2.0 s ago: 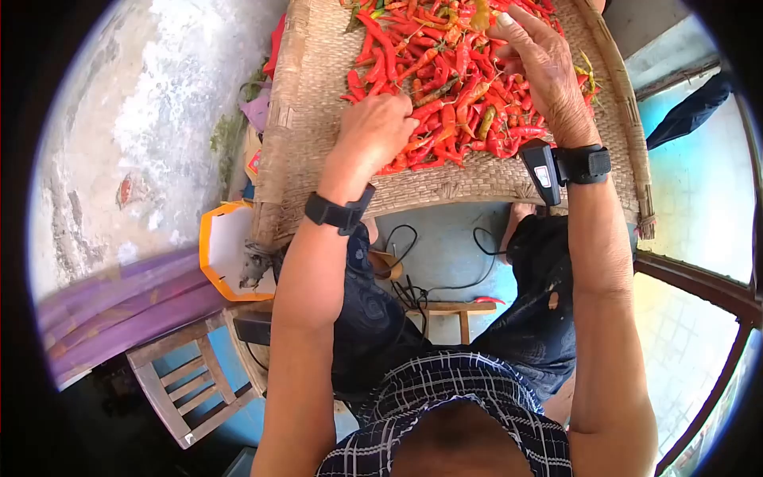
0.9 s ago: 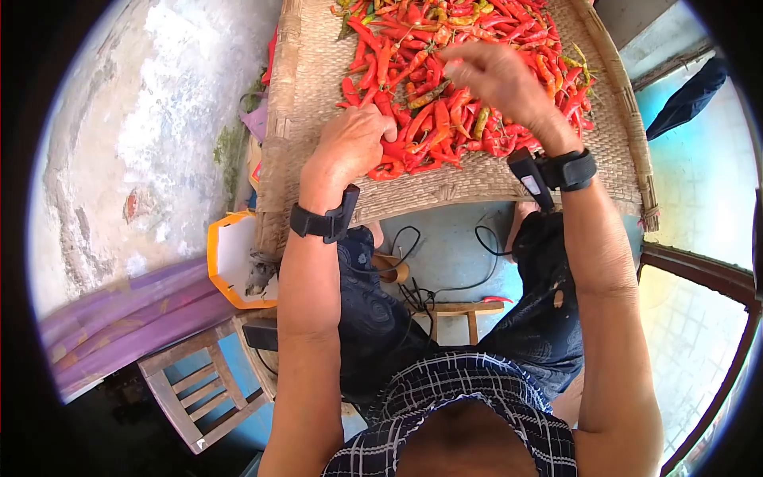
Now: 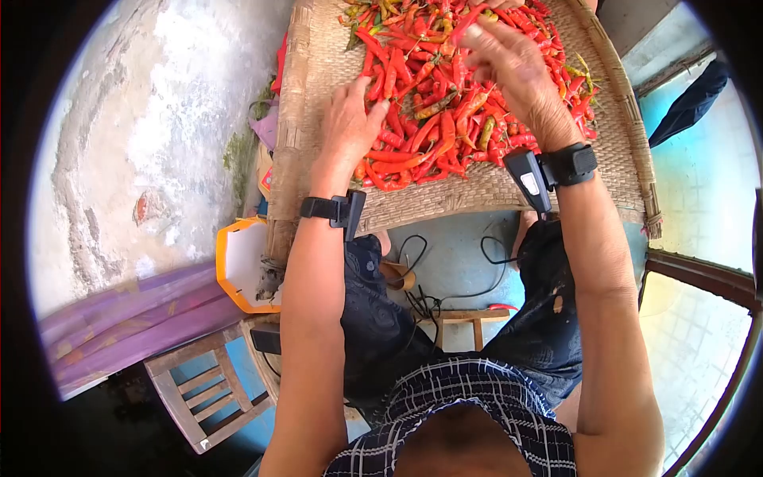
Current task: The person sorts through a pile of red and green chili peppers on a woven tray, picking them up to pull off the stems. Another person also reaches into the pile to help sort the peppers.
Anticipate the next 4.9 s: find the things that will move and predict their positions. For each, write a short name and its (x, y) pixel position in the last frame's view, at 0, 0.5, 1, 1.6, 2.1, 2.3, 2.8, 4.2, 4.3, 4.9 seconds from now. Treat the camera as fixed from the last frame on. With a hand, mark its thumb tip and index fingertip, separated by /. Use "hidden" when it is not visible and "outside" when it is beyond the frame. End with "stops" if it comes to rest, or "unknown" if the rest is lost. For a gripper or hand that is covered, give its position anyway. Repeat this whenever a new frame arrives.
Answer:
long red chili pepper: hidden (412, 114) (441, 122) (459, 29) hidden hidden hidden hidden hidden hidden
left hand: (385, 106)/(364, 80) (408, 123)/(419, 110) (411, 122)/(425, 120) (392, 97)/(382, 66) (415, 100)/(406, 72) (398, 93)/(395, 71) (382, 77)/(386, 62) (432, 165)/(455, 139) (436, 163)/(456, 139) (389, 113)/(394, 94)
right hand: (456, 48)/(451, 52) (452, 69)/(449, 62) (457, 123)/(442, 110) (513, 25)/(503, 20) (406, 128)/(414, 124) (409, 114)/(417, 119) (406, 137)/(390, 104) (436, 111)/(430, 99) (437, 111)/(431, 100) (447, 105)/(447, 87)

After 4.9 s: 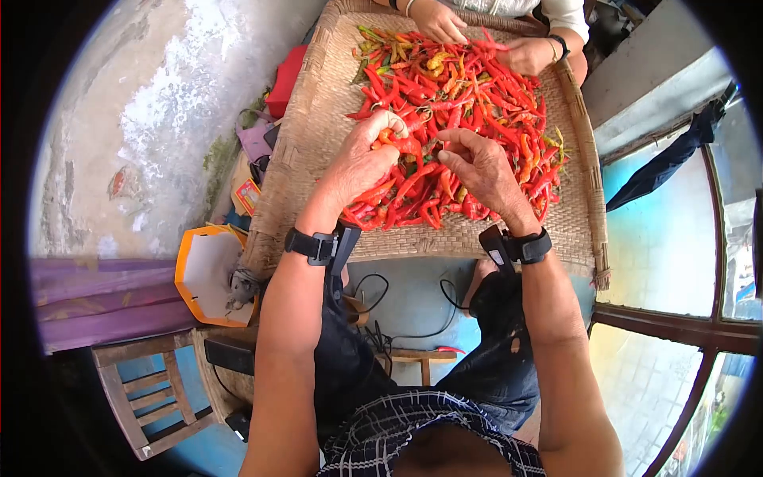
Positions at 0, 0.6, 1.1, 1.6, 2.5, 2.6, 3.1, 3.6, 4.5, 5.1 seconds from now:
red chili pepper: (405, 145) (469, 109) hidden hidden hidden hidden hidden hidden hidden hidden
orange-red chili pepper: (385, 136) (374, 133) (419, 165) hidden hidden hidden hidden hidden hidden hidden
left hand: (391, 155)/(399, 139) (388, 149)/(397, 135) (406, 168)/(416, 150) (417, 150)/(419, 150) (413, 144)/(417, 138) (424, 149)/(426, 143) (420, 171)/(403, 172) (414, 163)/(410, 163) (380, 165)/(378, 157) (400, 150)/(405, 147)
right hand: (442, 158)/(444, 142) (468, 131)/(467, 131) (440, 178)/(442, 183) (415, 170)/(414, 172) (448, 139)/(454, 114) (418, 166)/(418, 148) (464, 131)/(474, 116) (424, 185)/(424, 174) (419, 174)/(414, 158) (405, 157)/(404, 167)

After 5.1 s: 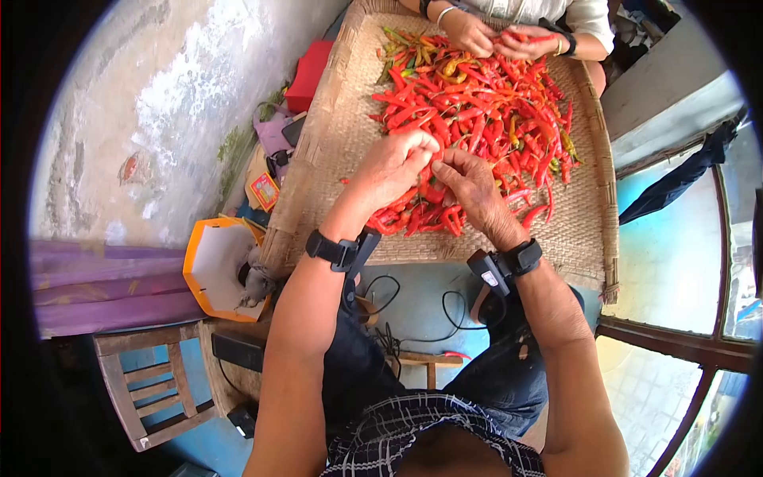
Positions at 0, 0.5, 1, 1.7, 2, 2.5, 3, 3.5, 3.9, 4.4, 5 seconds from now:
red chili pepper: (434, 162) (451, 173) (429, 188) hidden hidden hidden hidden hidden hidden hidden hidden
yellow-orange chili pepper: hidden hidden hidden (421, 148) (449, 160) (491, 107) stops
plump red chili pepper: hidden hidden hidden hidden hidden (425, 176) (444, 140) (464, 139) hidden hidden hidden
orange-red chili pepper: hidden hidden hidden hidden hidden hidden hidden hidden (420, 183) (476, 101) hidden
left hand: (428, 155)/(433, 152) (394, 141)/(401, 134) (431, 153)/(430, 132) (408, 161)/(401, 154) (432, 178)/(421, 168) (411, 180)/(416, 168) (432, 154)/(437, 145) (407, 148)/(405, 148) (427, 136)/(426, 135) (412, 194)/(402, 187) (430, 154)/(428, 153)
right hand: (433, 162)/(431, 172) (448, 162)/(452, 169) (430, 182)/(432, 186) (439, 174)/(441, 154) (446, 156)/(448, 161) (456, 154)/(455, 138) (434, 164)/(432, 155) (472, 144)/(467, 152) (419, 179)/(423, 196) (482, 124)/(483, 109) (430, 168)/(435, 167)

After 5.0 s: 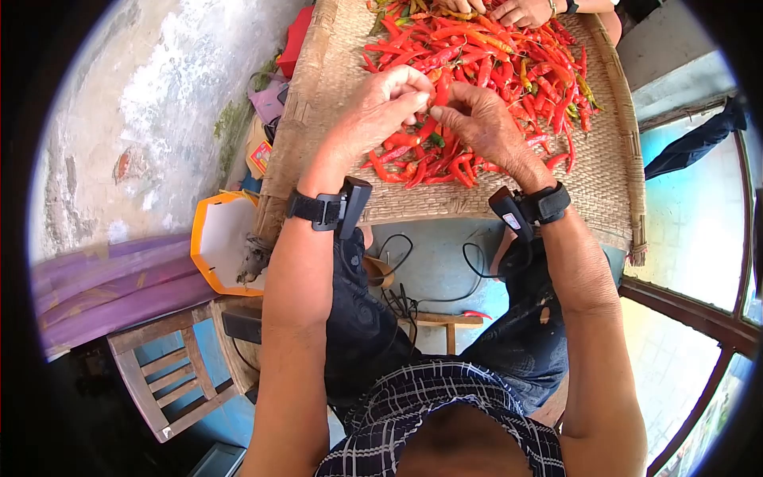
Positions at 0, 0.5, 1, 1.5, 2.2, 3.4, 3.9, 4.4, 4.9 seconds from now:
red chili pepper: (440, 92) (457, 49) hidden hidden hidden hidden hidden hidden hidden
tapered orange-red chili pepper: (403, 140) (414, 123) (416, 115) (434, 129) hidden hidden hidden hidden hidden
red chili pepper: hidden hidden hidden hidden hidden hidden (423, 163) (420, 106) hidden
left hand: (428, 96)/(427, 97) (392, 134)/(387, 121) (388, 119)/(388, 117) (373, 112)/(375, 106) (398, 130)/(388, 129) (393, 158)/(412, 148) (404, 162)/(410, 149) (429, 116)/(411, 121) (415, 103)/(406, 112)
right hand: (431, 113)/(438, 112) (511, 43)/(496, 50) (433, 122)/(429, 104) (452, 152)/(459, 151) (469, 97)/(467, 105) (505, 47)/(491, 49) (460, 104)/(455, 98) (422, 138)/(426, 135) (526, 43)/(510, 35)

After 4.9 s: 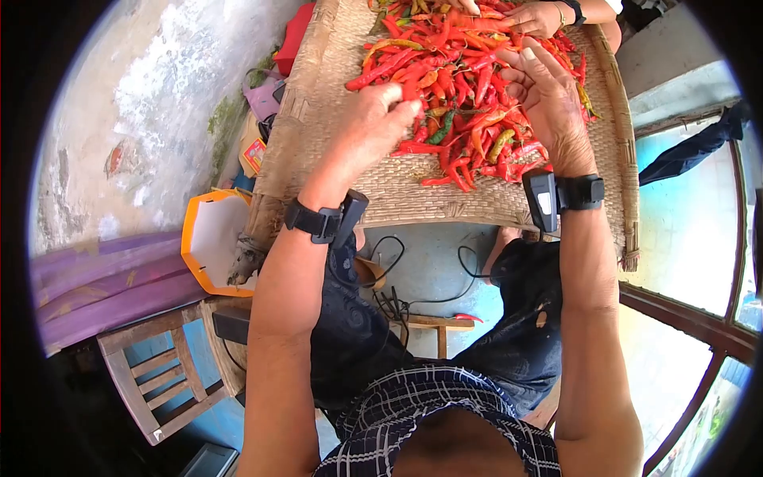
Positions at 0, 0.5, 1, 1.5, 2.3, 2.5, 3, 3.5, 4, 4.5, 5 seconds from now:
handful of red chili peppers: hidden hidden (508, 117) (402, 103) (423, 101) (418, 101) (399, 78) (389, 78) (411, 91) (383, 66) hidden
small green chili pepper: hidden hidden hidden (424, 130) (424, 130) (424, 130) (424, 130) (466, 146) hidden hidden hidden
left hand: (416, 105)/(405, 114) (474, 150)/(469, 121) (508, 152)/(537, 136) (393, 121)/(391, 101) (430, 120)/(416, 105) (417, 113)/(406, 100) (417, 88)/(414, 83) (409, 82)/(407, 75) (436, 93)/(432, 93) (389, 53)/(405, 67) (413, 63)/(433, 69)
right hand: (531, 49)/(515, 41) (500, 101)/(503, 107) (567, 60)/(571, 47) (546, 76)/(544, 68) (439, 127)/(440, 108) (460, 124)/(467, 124) (469, 89)/(465, 75) (465, 111)/(472, 120) (435, 124)/(438, 124) (500, 60)/(504, 50) (418, 137)/(423, 143)

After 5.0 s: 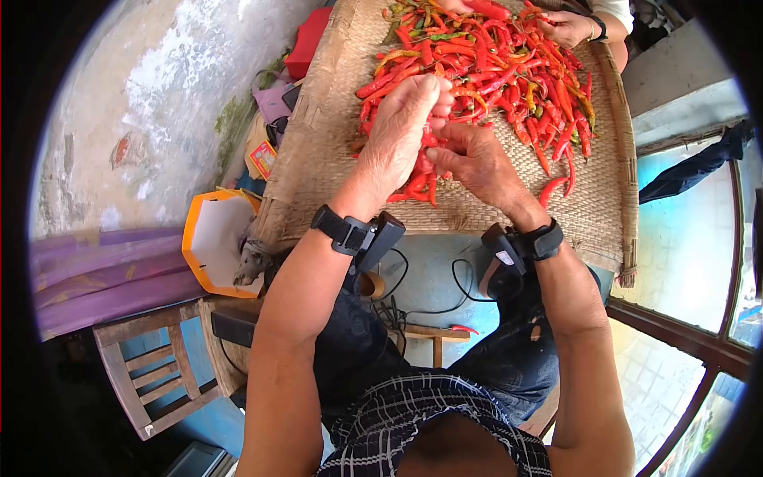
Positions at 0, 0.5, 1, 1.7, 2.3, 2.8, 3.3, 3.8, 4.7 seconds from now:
handful of red chili peppers: hidden hidden (432, 111) (424, 90) (423, 93) hidden hidden hidden hidden
left hand: (429, 79)/(447, 85) (424, 138)/(434, 113) (426, 122)/(420, 108) (439, 101)/(442, 91) (440, 101)/(442, 105) (454, 125)/(451, 136) (440, 137)/(443, 122) (439, 132)/(438, 124) (443, 148)/(431, 142)
right hand: (428, 151)/(432, 157) (507, 83)/(523, 70) (474, 147)/(466, 128) (528, 82)/(515, 75) (475, 122)/(472, 128) (462, 117)/(458, 103) (531, 81)/(523, 78) (456, 151)/(458, 141) (444, 138)/(440, 138)

